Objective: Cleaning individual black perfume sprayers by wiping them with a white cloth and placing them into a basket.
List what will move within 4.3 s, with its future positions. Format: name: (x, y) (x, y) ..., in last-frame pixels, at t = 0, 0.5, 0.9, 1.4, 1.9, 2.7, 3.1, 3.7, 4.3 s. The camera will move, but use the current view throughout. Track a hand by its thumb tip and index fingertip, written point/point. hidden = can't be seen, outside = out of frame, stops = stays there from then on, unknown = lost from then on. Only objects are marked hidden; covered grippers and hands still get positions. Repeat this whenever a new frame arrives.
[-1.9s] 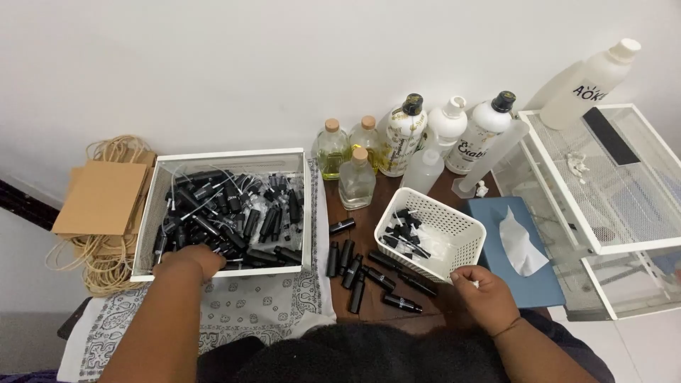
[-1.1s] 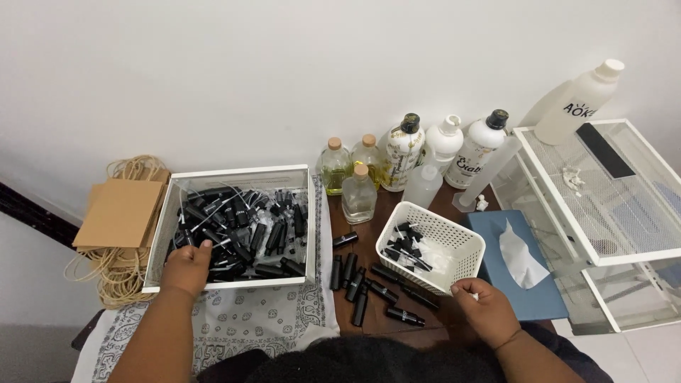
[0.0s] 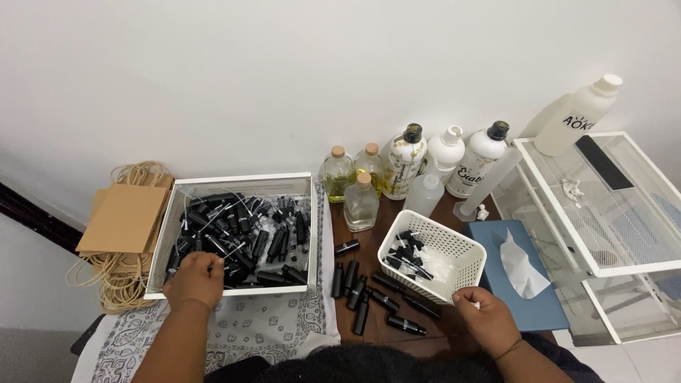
black sprayer pump with dip tube: (226, 256) (239, 247) (233, 272) (252, 291) (298, 376) outside outside outside outside
small crumpled white cloth: (476, 305) (474, 304) (465, 320) (462, 333) (476, 345) outside outside outside outside
left hand: (218, 261)/(221, 267) (203, 248)/(203, 252) (207, 258)/(209, 264) (196, 278)/(203, 285) (260, 319)/(264, 319) outside/(414, 365) outside outside outside
right hand: (457, 297)/(454, 301) (457, 297)/(454, 301) (448, 314)/(448, 320) (449, 333)/(446, 333) (469, 322)/(455, 320) outside outside/(412, 365) (464, 369)/(459, 378) outside

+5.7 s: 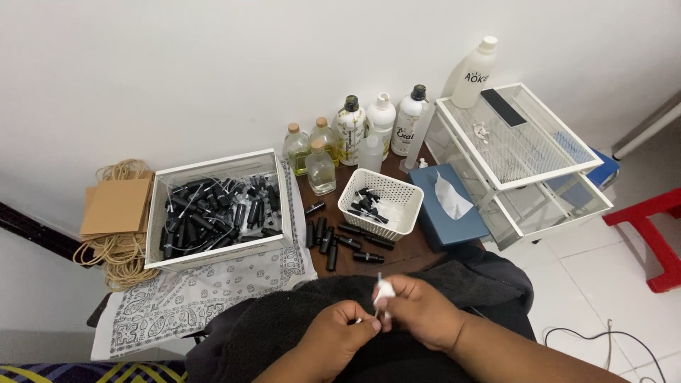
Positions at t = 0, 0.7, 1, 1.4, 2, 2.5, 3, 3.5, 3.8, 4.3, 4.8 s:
black sprayer pump with dip tube: (363, 321) (357, 314) (362, 309) (363, 306) (346, 214) (346, 218) (352, 237) (357, 252) (360, 256) (361, 259) (361, 267)
small crumpled white cloth: (384, 290) (398, 290) (404, 285) (404, 283) (397, 198) (400, 203) (404, 228) (407, 241) (406, 243) (402, 243) (417, 239)
left hand: (379, 324)/(373, 330) (353, 321)/(365, 312) (357, 313)/(368, 308) (361, 310)/(371, 304) (339, 213)/(345, 206) (341, 218)/(339, 216) (346, 240)/(338, 236) (351, 251)/(337, 247) (354, 254)/(340, 252) (352, 256)/(340, 253) (356, 263)/(344, 259)
right hand: (376, 304)/(377, 303) (379, 298)/(375, 292) (383, 289)/(379, 284) (384, 287)/(382, 282) (371, 207)/(374, 200) (371, 208)/(373, 215) (382, 231)/(381, 234) (381, 244)/(380, 252) (379, 249)/(376, 256) (378, 255)/(368, 231) (389, 245)/(387, 246)

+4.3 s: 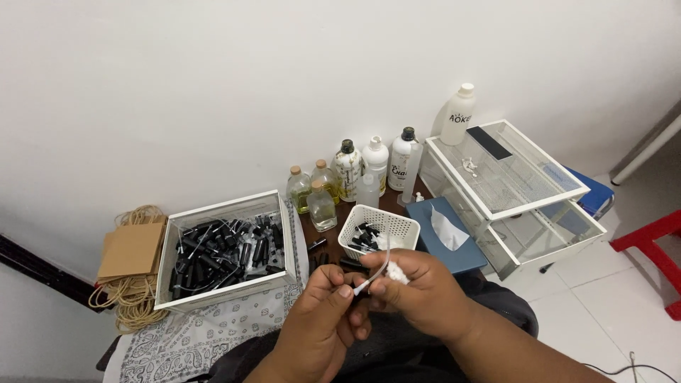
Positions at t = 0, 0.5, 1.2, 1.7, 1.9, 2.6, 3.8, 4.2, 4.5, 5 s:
black sprayer pump with dip tube: (359, 290) (359, 298) (362, 297) (346, 304) (347, 299) (348, 307) (345, 309) (346, 310) (351, 311) (352, 313)
small crumpled white cloth: (396, 273) (409, 269) (399, 280) (381, 316) (379, 311) (379, 308) (377, 318) stops
left hand: (350, 287)/(339, 285) (354, 294)/(343, 291) (363, 298)/(369, 310) (332, 283)/(337, 287) (330, 290)/(334, 287) (353, 299)/(361, 298) (328, 297)/(347, 304) (334, 304)/(347, 292) (343, 306)/(349, 297) (347, 309)/(350, 305)
right hand: (374, 286)/(365, 263) (383, 276)/(382, 277) (387, 291)/(369, 273) (351, 338)/(362, 312) (359, 315)/(363, 320) (356, 316)/(358, 317) (356, 323)/(370, 331) (369, 312)/(357, 307) (362, 330)/(352, 296) (359, 329)/(346, 304)

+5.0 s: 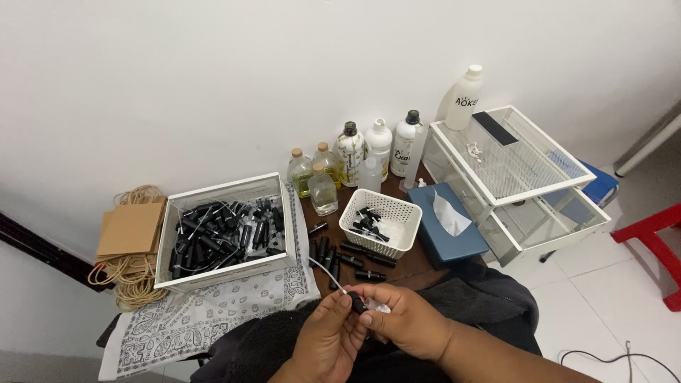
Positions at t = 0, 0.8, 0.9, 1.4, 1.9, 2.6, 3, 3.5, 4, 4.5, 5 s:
black sprayer pump with dip tube: (353, 300) (352, 298) (353, 298) (355, 300) (355, 300) (355, 301) (351, 297) (344, 305) (335, 316) (342, 308) (358, 314)
small crumpled white cloth: (382, 309) (380, 306) (380, 307) (382, 308) (383, 311) (382, 310) (382, 307) (372, 302) (363, 296) (354, 291) (360, 298)
left hand: (348, 296)/(351, 292) (347, 293)/(349, 296) (347, 293)/(350, 294) (349, 295)/(351, 294) (350, 297)/(354, 294) (348, 296)/(351, 293) (341, 293)/(348, 289) (338, 301)/(349, 280) (332, 296)/(342, 293) (338, 294)/(346, 300) (355, 308)/(356, 320)
right hand: (360, 316)/(347, 290) (359, 311)/(349, 292) (359, 313)/(348, 291) (360, 316)/(349, 293) (359, 319)/(350, 294) (357, 318)/(348, 292) (360, 314)/(352, 284) (353, 324)/(352, 276) (346, 349)/(343, 279) (356, 300)/(350, 283) (353, 303)/(352, 304)

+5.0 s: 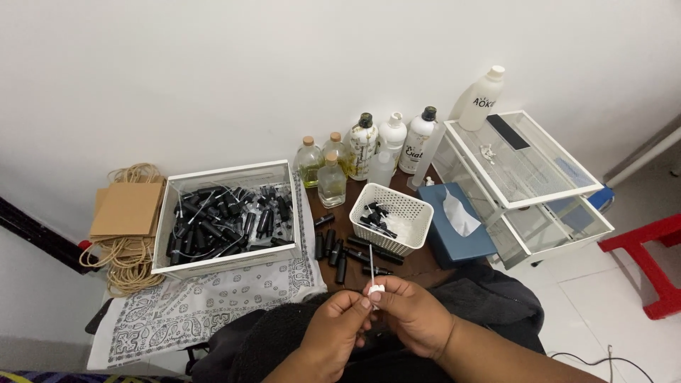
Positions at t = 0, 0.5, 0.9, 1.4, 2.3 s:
black sprayer pump with dip tube: (373, 306) (381, 316) (340, 308) (357, 271) (382, 214)
small crumpled white cloth: (376, 290) (393, 263) (423, 241) (387, 295) (368, 304)
left hand: (369, 300)/(370, 312) (380, 314)/(379, 325) (337, 293)/(347, 295) (361, 273)/(361, 270) (360, 209)/(363, 198)
right hand: (369, 294)/(367, 296) (387, 259)/(385, 260) (423, 235)/(420, 238) (384, 291)/(385, 294) (367, 305)/(366, 307)

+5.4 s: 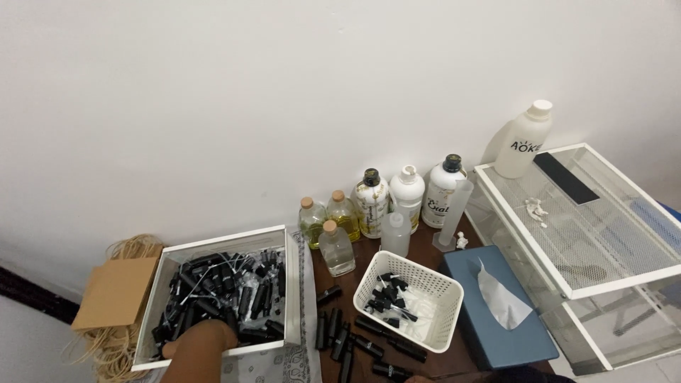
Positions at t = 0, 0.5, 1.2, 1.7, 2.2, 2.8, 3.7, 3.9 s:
black sprayer pump with dip tube: hidden hidden hidden (413, 359) outside outside outside outside
left hand: (245, 333)/(229, 335) (222, 334)/(204, 339) (183, 315)/(199, 319) outside outside outside outside outside

